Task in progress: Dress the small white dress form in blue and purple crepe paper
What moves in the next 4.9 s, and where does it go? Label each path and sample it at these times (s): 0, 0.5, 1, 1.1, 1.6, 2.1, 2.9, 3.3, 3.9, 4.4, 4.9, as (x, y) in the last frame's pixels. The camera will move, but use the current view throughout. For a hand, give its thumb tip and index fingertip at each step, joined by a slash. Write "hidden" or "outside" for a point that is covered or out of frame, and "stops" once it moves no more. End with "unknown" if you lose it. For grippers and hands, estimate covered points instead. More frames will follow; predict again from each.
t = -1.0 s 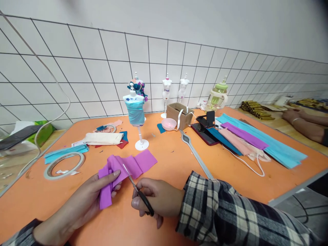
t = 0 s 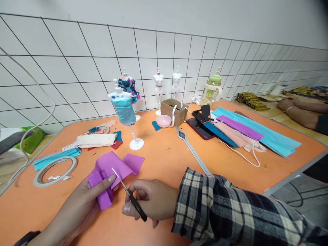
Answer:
folded purple crepe paper: (105, 178) (103, 179) (99, 180) (100, 181) (105, 183) (102, 183) (103, 184) (101, 185) stops
right hand: (117, 221)/(124, 205) (121, 214)/(124, 201) (121, 218)/(126, 201) (122, 217)/(126, 202) (122, 214)/(126, 201) (121, 215)/(126, 201) (121, 213)/(126, 200) (122, 214)/(127, 202) (124, 211)/(128, 201) stops

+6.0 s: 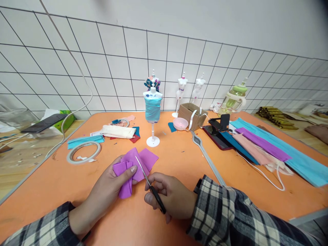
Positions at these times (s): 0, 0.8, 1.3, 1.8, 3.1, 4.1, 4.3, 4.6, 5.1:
folded purple crepe paper: (126, 174) (127, 176) (126, 177) (127, 178) (128, 179) (128, 181) stops
left hand: (137, 166)/(135, 168) (140, 170)/(137, 171) (139, 167)/(137, 174) (140, 169)/(139, 178) (139, 168)/(140, 175) stops
right hand: (143, 201)/(146, 190) (143, 203)/(145, 192) (142, 204)/(145, 192) (141, 204)/(142, 189) (139, 208)/(144, 191) (138, 206)/(143, 192) (138, 208)/(144, 192) (138, 207)/(144, 191) (140, 206)/(145, 191)

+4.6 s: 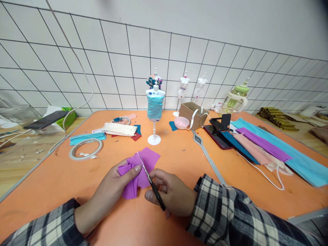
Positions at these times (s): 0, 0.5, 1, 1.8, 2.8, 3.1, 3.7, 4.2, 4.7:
left hand: (141, 166)/(142, 169) (142, 167)/(142, 170) (143, 168)/(143, 170) (144, 169)/(143, 172) (146, 171)/(145, 174) (146, 172)/(145, 174) (143, 167)/(145, 173) stops

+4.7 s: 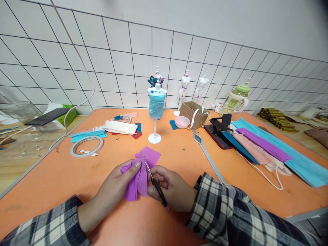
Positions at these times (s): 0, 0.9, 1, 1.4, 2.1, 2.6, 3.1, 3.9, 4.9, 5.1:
left hand: (142, 163)/(144, 173) (145, 163)/(147, 173) (143, 163)/(145, 170) (145, 164)/(143, 166) (143, 162)/(141, 166) (144, 163)/(141, 169) stops

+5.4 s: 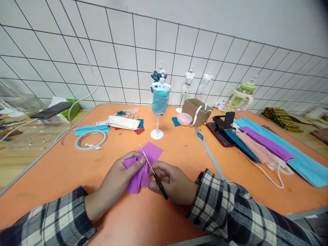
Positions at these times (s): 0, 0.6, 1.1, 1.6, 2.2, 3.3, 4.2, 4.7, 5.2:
black-handled scissors: (154, 174) (178, 148) (194, 148) (197, 146) stops
folded purple crepe paper: (135, 174) (108, 137) (108, 146) stops
purple crepe paper strip: hidden (143, 162) (145, 162) (153, 164) (155, 156) (156, 155) (151, 153) stops
left hand: (147, 158)/(145, 163) (122, 136)/(118, 128) (138, 171)/(138, 159) (137, 178)/(151, 175) (133, 166)/(138, 165) (142, 171)/(158, 161) (158, 195)/(159, 161) stops
right hand: (144, 189)/(149, 178) (178, 157)/(177, 146) (193, 158)/(195, 148) (168, 184)/(164, 171) (169, 171)/(166, 165) (174, 160)/(172, 163) (171, 167)/(164, 163) (171, 158)/(174, 159) (170, 163)/(166, 152)

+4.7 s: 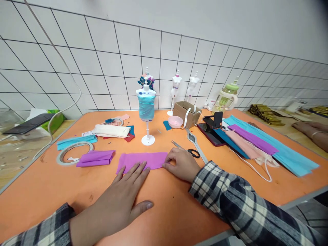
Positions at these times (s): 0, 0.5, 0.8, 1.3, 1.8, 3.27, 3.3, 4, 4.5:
purple crepe paper strip: (143, 161) (143, 161) (141, 162) (138, 161) (142, 160) (147, 163) (147, 163) (148, 164) (152, 165)
left hand: (148, 205)/(151, 169) (150, 204)/(153, 170) (152, 203)/(150, 169) (151, 202)/(148, 169) (150, 204)/(152, 168) (135, 177)/(136, 174) (135, 178)/(136, 174) (132, 166)/(136, 161) (147, 189)/(153, 168)
right hand: (163, 164)/(166, 164) (163, 170)/(158, 159) (155, 188)/(150, 167) (164, 170)/(160, 160) (159, 181)/(151, 164) (162, 168)/(164, 168) (163, 167)/(164, 168) (165, 165)/(165, 169) (167, 167)/(164, 167)

